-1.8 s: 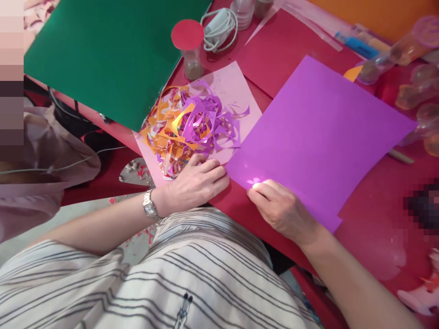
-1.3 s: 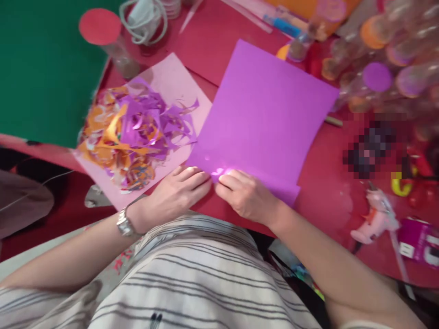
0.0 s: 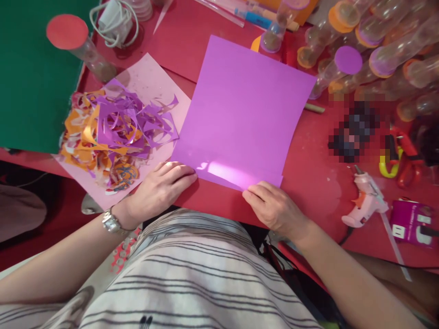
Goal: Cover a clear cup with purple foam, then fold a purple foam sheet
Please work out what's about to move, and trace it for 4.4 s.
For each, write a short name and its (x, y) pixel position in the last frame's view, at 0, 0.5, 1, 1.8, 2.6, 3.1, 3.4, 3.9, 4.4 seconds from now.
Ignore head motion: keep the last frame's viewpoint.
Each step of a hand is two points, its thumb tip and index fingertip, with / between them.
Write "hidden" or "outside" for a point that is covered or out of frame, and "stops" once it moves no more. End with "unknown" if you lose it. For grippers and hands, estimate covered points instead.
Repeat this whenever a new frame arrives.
purple foam sheet: (241, 117) (241, 118) (242, 119) (241, 119) (238, 117) (238, 117) (239, 118) (244, 125) (239, 122)
left hand: (183, 182)/(197, 179) (184, 182)/(196, 179) (189, 182)/(197, 181) (199, 182)/(201, 183) (244, 190)/(256, 171) (243, 191)/(253, 176) (242, 193)/(252, 177) (211, 199)/(218, 189) (211, 193)/(219, 185)
right hand: (252, 195)/(247, 203) (273, 205)/(265, 206) (282, 206)/(274, 207) (281, 198)/(273, 195) (271, 166)/(261, 158) (272, 166)/(261, 157) (270, 168)/(261, 157) (269, 170)/(260, 158) (275, 165)/(259, 158)

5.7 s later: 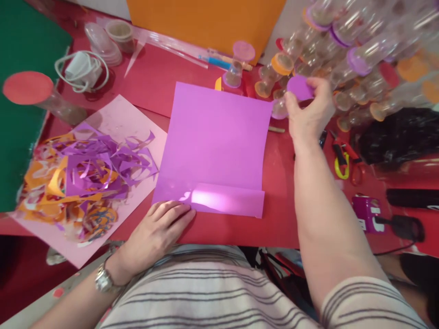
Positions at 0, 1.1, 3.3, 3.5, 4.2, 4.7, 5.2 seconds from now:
purple foam sheet: (216, 149) (220, 150) (245, 145) (244, 146) (239, 147) (223, 152) (219, 151)
clear cup hourglass with purple foam ends: (290, 98) (262, 207) (259, 201) (259, 201) (259, 201) (270, 194) (255, 144)
left hand: (182, 225)/(197, 213) (239, 216)/(240, 203) (252, 208)/(253, 188) (250, 212)/(252, 187) (249, 204)/(260, 187) (233, 200)/(244, 186) (231, 212)/(239, 188)
right hand: (284, 93)/(304, 85) (263, 230)/(288, 190) (302, 223)/(303, 213) (302, 223)/(305, 212) (277, 216)/(289, 198) (257, 195)/(271, 182) (244, 152)/(255, 139)

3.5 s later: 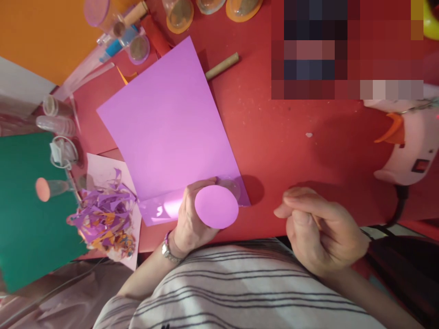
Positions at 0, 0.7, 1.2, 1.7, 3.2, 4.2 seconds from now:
purple foam sheet: (176, 140) (164, 150) (158, 163) (167, 156) (167, 155) (171, 157)
clear cup hourglass with purple foam ends: (221, 200) (221, 200) (230, 187) (202, 118) (197, 24) (197, 24)
left hand: (228, 208)/(210, 184) (217, 203)/(209, 186) (201, 204)/(197, 189) (217, 209)/(206, 185) stops
right hand: (291, 214)/(282, 202) (257, 208)/(254, 186) (223, 189)/(229, 167) (199, 135)/(200, 111) (230, 180)/(227, 180) (213, 146)/(213, 103)

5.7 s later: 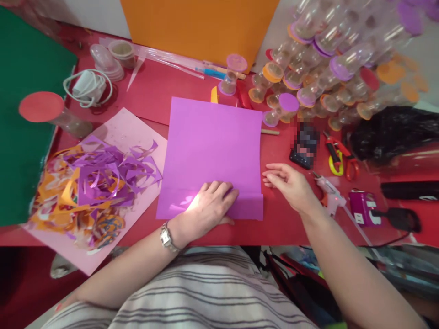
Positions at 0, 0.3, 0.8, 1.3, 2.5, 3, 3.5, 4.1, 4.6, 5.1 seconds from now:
purple foam sheet: (213, 158) (214, 159) (214, 159) (214, 160) (274, 158) hidden (295, 184) (231, 185) (232, 169) (231, 163)
left hand: (231, 222)/(235, 192) (232, 220)/(236, 190) (233, 220)/(237, 189) (236, 214)/(239, 184) (248, 213)/(269, 198) unknown
right hand: (265, 174)/(266, 169) (261, 184)/(263, 176) (263, 192)/(261, 181) (269, 188)/(268, 182) (323, 185)/(318, 165) unknown

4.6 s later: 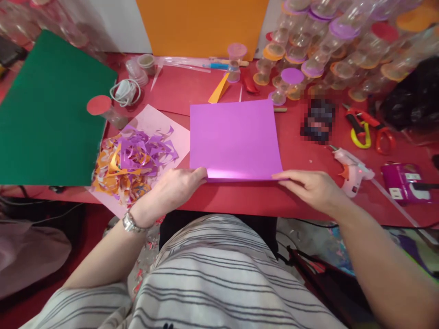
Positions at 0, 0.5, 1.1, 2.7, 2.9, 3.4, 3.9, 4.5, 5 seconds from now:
left hand: (198, 177)/(198, 181) (205, 162)/(199, 166) (206, 158)/(196, 158) (206, 163)/(203, 158) (205, 162)/(202, 156) (215, 160)/(222, 160) (213, 170)/(220, 168) (211, 167)/(221, 162) (223, 170)/(223, 163)
right hand: (281, 179)/(273, 179) (270, 161)/(273, 160) (265, 160)/(271, 152) (266, 161)/(279, 156) (262, 162)/(279, 156) (268, 161)/(281, 157) (273, 158)/(277, 154) (251, 175)/(236, 177) (262, 172)/(249, 171)

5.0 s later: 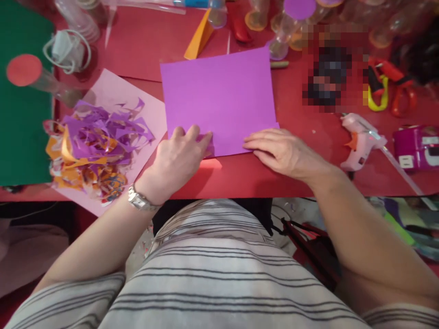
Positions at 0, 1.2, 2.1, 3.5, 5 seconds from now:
purple foam sheet: (221, 103) (233, 104) (230, 108) (226, 108) (223, 106)
left hand: (208, 151)/(209, 143) (212, 147)/(209, 137) (197, 141)/(199, 132) (200, 141)/(203, 136) (208, 152)/(242, 147)
right hand: (254, 150)/(240, 150) (268, 140)/(260, 139) (267, 133)/(270, 127) (255, 138)/(273, 129) (268, 129)/(266, 129)

